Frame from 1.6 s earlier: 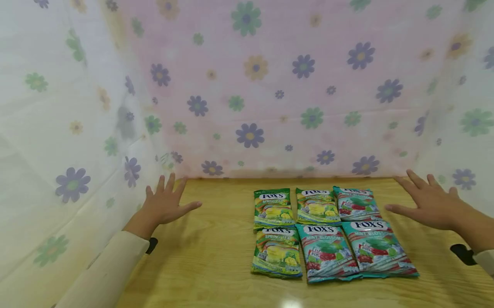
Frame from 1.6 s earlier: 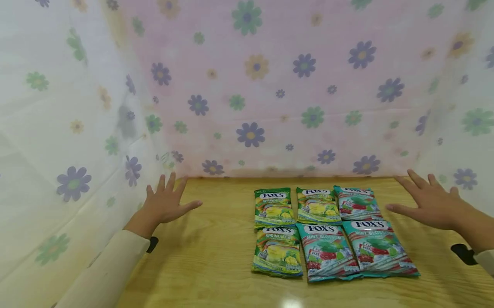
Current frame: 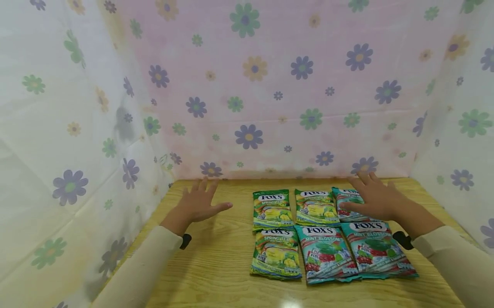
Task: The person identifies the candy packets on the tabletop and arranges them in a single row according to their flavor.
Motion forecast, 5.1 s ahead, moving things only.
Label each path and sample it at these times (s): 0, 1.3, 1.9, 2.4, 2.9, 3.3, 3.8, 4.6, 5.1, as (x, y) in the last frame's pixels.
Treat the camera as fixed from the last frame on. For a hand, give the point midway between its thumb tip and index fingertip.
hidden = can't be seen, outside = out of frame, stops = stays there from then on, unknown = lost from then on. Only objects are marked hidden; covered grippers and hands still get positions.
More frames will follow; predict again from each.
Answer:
green and yellow Fox's candy packet: (272, 210) (272, 210) (272, 210) (272, 210) (272, 209) (270, 208) (262, 199) (237, 192) (222, 195)
left hand: (219, 191) (242, 193) (249, 195) (251, 201) (253, 208) (252, 205) (244, 199) (218, 191) (201, 194)
right hand: (338, 191) (294, 195) (283, 200) (281, 212) (279, 210) (276, 210) (271, 197) (247, 192) (230, 198)

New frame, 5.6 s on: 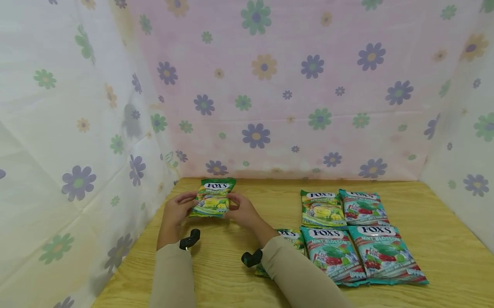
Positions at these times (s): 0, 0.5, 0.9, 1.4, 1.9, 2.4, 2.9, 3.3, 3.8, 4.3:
left hand: (192, 196) (188, 202) (187, 204) (188, 205) (188, 205) (187, 204) (193, 197) (209, 191) (235, 198) (250, 209)
right hand: (220, 204) (214, 208) (214, 209) (215, 208) (216, 208) (216, 208) (221, 207) (231, 202) (252, 204) (275, 211)

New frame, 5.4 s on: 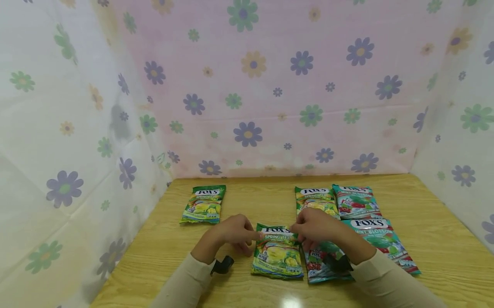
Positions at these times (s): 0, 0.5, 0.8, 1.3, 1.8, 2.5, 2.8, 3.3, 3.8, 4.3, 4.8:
green and yellow Fox's candy packet: (277, 252) (276, 251) (274, 251) (272, 247) (272, 246) (271, 241) (271, 236) (268, 226) (261, 220) (255, 202) (248, 197)
left hand: (256, 238) (254, 242) (250, 244) (248, 244) (251, 246) (252, 238) (252, 233) (248, 221) (242, 214) (237, 202) (230, 195)
right hand: (287, 232) (281, 231) (283, 233) (282, 239) (281, 239) (281, 236) (281, 232) (277, 221) (270, 215) (266, 201) (258, 195)

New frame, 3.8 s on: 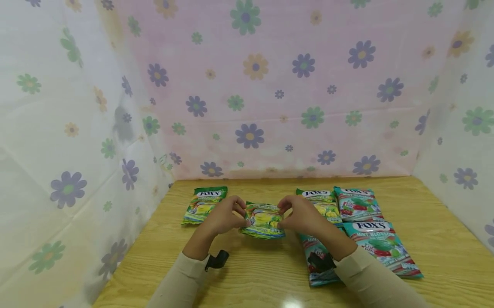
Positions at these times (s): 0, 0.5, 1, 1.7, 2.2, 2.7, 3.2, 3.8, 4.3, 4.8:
green and yellow Fox's candy packet: (263, 221) (258, 203) (250, 199) (243, 202) (240, 207) (240, 208) (237, 208) stops
left hand: (244, 215) (239, 204) (231, 197) (225, 201) (223, 205) (223, 207) stops
right hand: (272, 217) (267, 203) (259, 197) (250, 200) (248, 204) (247, 207) (244, 207) stops

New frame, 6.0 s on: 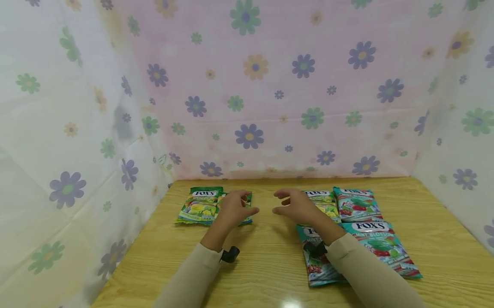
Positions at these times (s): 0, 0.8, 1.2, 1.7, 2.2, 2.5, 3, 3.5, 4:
green and yellow Fox's candy packet: (320, 206) (320, 206) (320, 206) (316, 208) (314, 208) (311, 207) (311, 207) (309, 204) (301, 199)
left hand: (251, 202) (283, 192) (293, 196) (294, 197) (295, 203) (293, 204) (294, 204) (291, 200) (284, 195)
right hand: (268, 202) (302, 193) (309, 195) (315, 194) (313, 197) (313, 195) (313, 196) (311, 192) (303, 186)

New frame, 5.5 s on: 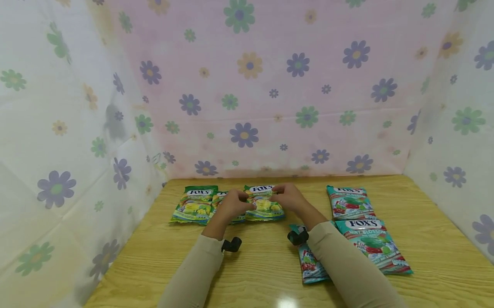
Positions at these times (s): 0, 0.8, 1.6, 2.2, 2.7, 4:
left hand: (248, 200) (244, 201) (244, 204) (247, 202) (260, 204) (297, 237)
right hand: (265, 193) (258, 196) (261, 195) (267, 193) (287, 197) (321, 231)

